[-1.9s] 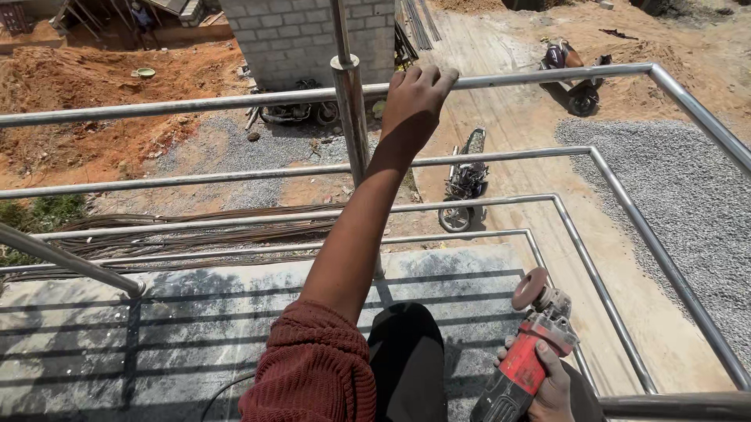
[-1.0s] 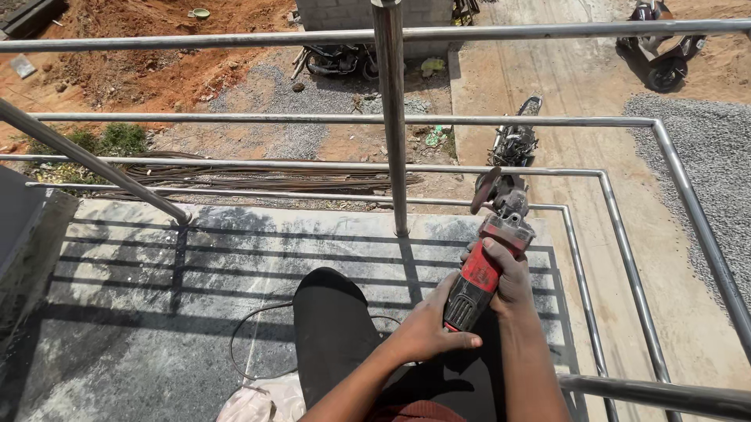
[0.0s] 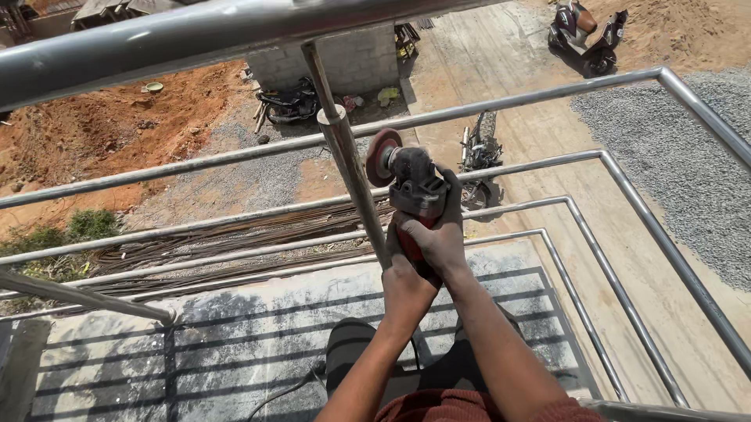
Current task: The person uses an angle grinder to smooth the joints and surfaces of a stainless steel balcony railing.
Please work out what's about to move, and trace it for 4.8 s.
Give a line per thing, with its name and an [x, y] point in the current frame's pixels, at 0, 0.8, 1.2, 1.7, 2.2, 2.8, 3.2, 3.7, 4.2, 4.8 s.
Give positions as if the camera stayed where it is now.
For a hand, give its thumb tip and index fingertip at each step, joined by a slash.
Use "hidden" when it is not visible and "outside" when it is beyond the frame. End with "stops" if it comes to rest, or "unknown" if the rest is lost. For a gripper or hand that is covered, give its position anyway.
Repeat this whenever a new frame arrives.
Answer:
red angle grinder: [414, 209] [510, 176] [536, 171] [594, 180] [565, 179] [537, 169] [413, 197] [396, 184] [401, 181] [600, 176]
left hand: [446, 260]/[414, 234] [487, 219]/[467, 179] [520, 207]/[500, 171] [563, 239]/[545, 191] [523, 219]/[513, 175] [497, 207]/[502, 163] [417, 230]/[397, 205] [413, 226]/[376, 198] [432, 243]/[406, 237] [580, 244]/[550, 191]
right hand: [403, 217]/[444, 164] [478, 180]/[544, 153] [507, 179]/[584, 151] [563, 177]/[641, 151] [534, 186]/[579, 166] [529, 178]/[541, 164] [403, 221]/[442, 173] [393, 203]/[435, 161] [397, 193]/[442, 156] [579, 172]/[634, 168]

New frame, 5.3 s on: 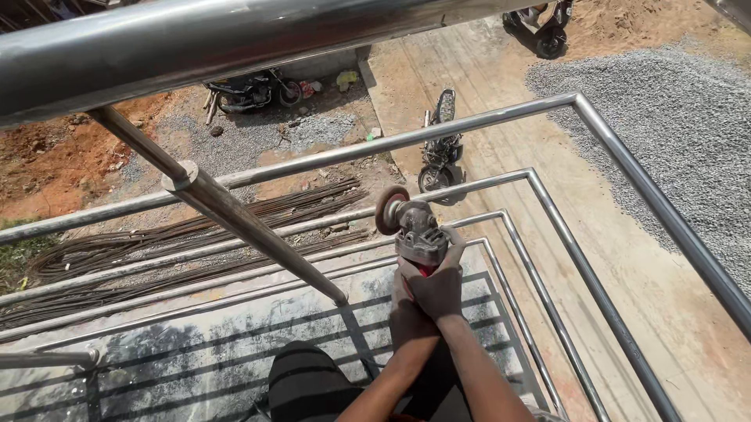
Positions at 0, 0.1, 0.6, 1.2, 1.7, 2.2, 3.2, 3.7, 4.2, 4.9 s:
red angle grinder: [420, 246] [464, 236] [386, 253] [332, 250] [440, 242] [363, 282] [451, 273] [492, 262] [461, 274] [423, 290]
left hand: [453, 294]/[419, 260] [477, 290]/[448, 252] [430, 312]/[403, 295] [369, 313]/[314, 279] [431, 320]/[400, 267] [390, 335]/[351, 310] [438, 332]/[417, 285] [464, 317]/[452, 268] [449, 323]/[435, 274] [432, 332]/[410, 298]
right hand: [404, 258]/[447, 226] [445, 243]/[489, 222] [384, 268]/[417, 227] [325, 256]/[353, 237] [423, 235]/[466, 221] [349, 298]/[384, 262] [436, 278]/[471, 256] [467, 270]/[498, 255] [449, 278]/[476, 259] [412, 298]/[441, 270]

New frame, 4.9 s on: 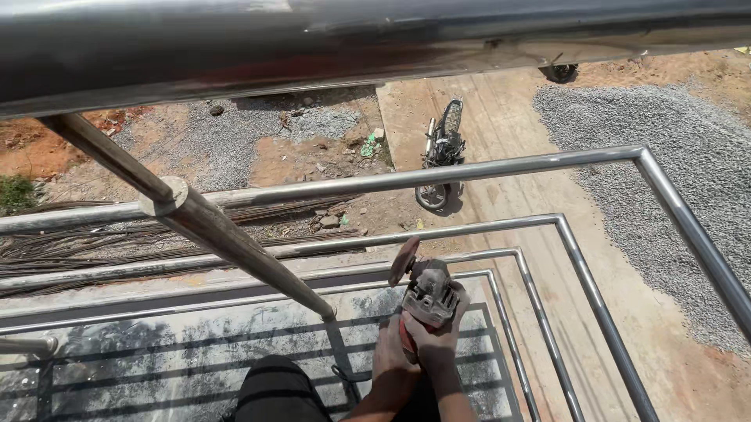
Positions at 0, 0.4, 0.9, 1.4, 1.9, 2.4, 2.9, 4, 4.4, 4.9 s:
red angle grinder: [424, 307] [470, 279] [376, 267] [465, 270] [440, 287] [427, 287] [451, 279] [364, 278] [435, 268] [436, 279]
left hand: [428, 352]/[409, 313] [453, 334]/[435, 282] [388, 341]/[366, 317] [450, 344]/[431, 298] [440, 346]/[412, 310] [435, 350]/[405, 311] [445, 339]/[418, 288] [385, 330]/[351, 300] [437, 329]/[412, 284] [435, 338]/[410, 294]
right hand: [411, 314]/[445, 288] [460, 278]/[493, 262] [369, 268]/[403, 247] [454, 270]/[494, 259] [421, 291]/[465, 270] [415, 290]/[441, 277] [433, 277]/[458, 265] [358, 277]/[377, 264] [424, 263]/[448, 258] [424, 277]/[450, 272]

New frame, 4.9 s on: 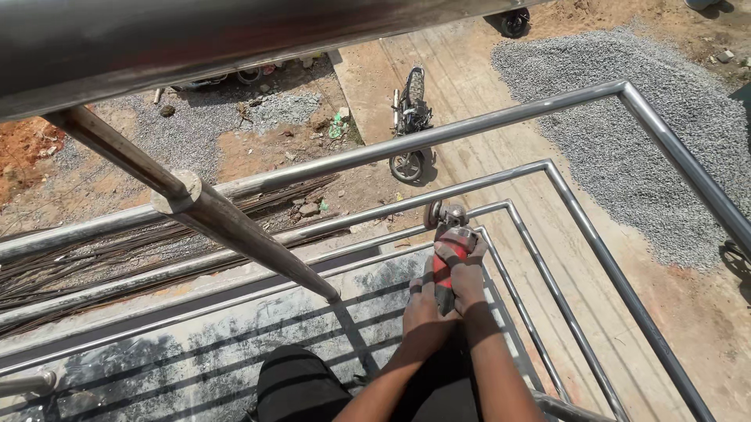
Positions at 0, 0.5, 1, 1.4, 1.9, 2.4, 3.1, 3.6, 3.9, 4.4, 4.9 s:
red angle grinder: [449, 250] [399, 274] [434, 268] [440, 250] [378, 271] [365, 279] [424, 268] [492, 247] [396, 274] [414, 255] [431, 254]
left hand: [459, 308]/[425, 269] [434, 320]/[400, 294] [447, 320]/[416, 285] [440, 304]/[412, 264] [398, 312]/[366, 287] [397, 326]/[365, 301] [440, 303]/[411, 272] [485, 289]/[472, 247] [424, 311]/[389, 287] [424, 306]/[398, 272] [435, 307]/[410, 269]
right hand: [437, 250]/[460, 241] [397, 281]/[427, 251] [424, 275]/[450, 251] [424, 258]/[450, 237] [372, 279]/[392, 249] [363, 289]/[377, 260] [420, 274]/[438, 248] [480, 249]/[498, 240] [394, 279]/[406, 264] [407, 256]/[413, 248] [421, 253]/[431, 246]

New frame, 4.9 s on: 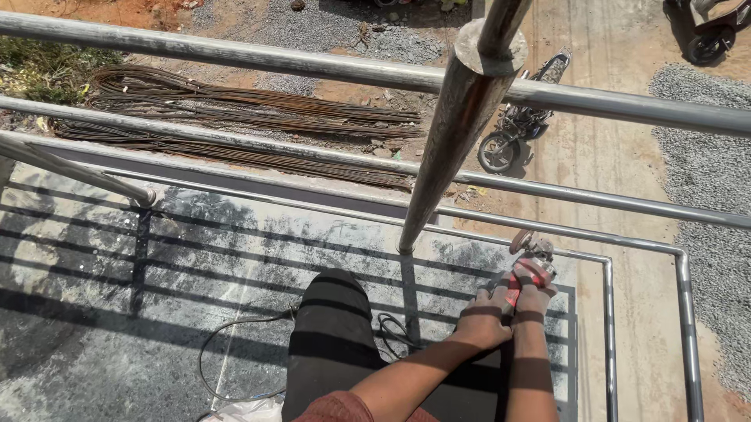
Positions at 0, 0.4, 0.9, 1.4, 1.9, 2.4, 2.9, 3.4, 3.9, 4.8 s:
red angle grinder: [524, 273] [453, 261] [548, 271] [597, 277] [483, 277] [509, 283] [564, 294] [506, 263] [466, 276] [515, 293]
left hand: [509, 328]/[499, 278] [471, 311]/[447, 278] [547, 324]/[526, 286] [583, 335]/[565, 294] [492, 327]/[467, 282] [514, 337]/[496, 289] [543, 345]/[539, 292] [489, 312]/[481, 270] [465, 318]/[449, 280] [495, 340]/[493, 303]
right hand: [512, 267]/[524, 264] [452, 256]/[475, 250] [539, 260]/[555, 260] [583, 269]/[592, 265] [478, 275]/[497, 272] [499, 282]/[520, 282] [550, 286]/[566, 285] [493, 262]/[506, 260] [456, 276]/[470, 270] [504, 292]/[517, 290]

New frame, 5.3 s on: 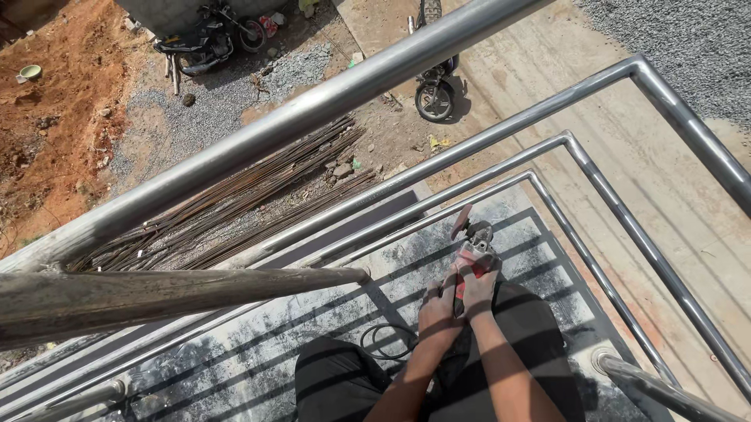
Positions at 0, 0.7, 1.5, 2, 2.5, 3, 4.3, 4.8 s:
red angle grinder: [472, 260] [483, 255] [484, 226] [367, 287] [365, 296] [474, 317] outside outside
left hand: [463, 313]/[443, 272] [464, 307]/[461, 265] [471, 256]/[476, 228] [367, 326]/[363, 299] [359, 328]/[359, 308] [449, 385]/[441, 330] outside outside
right hand: [459, 265]/[471, 256] [472, 260]/[471, 255] [490, 226]/[471, 228] [382, 284]/[371, 288] [379, 284]/[363, 288] [461, 298]/[458, 297] outside/[192, 405] outside/[277, 413]

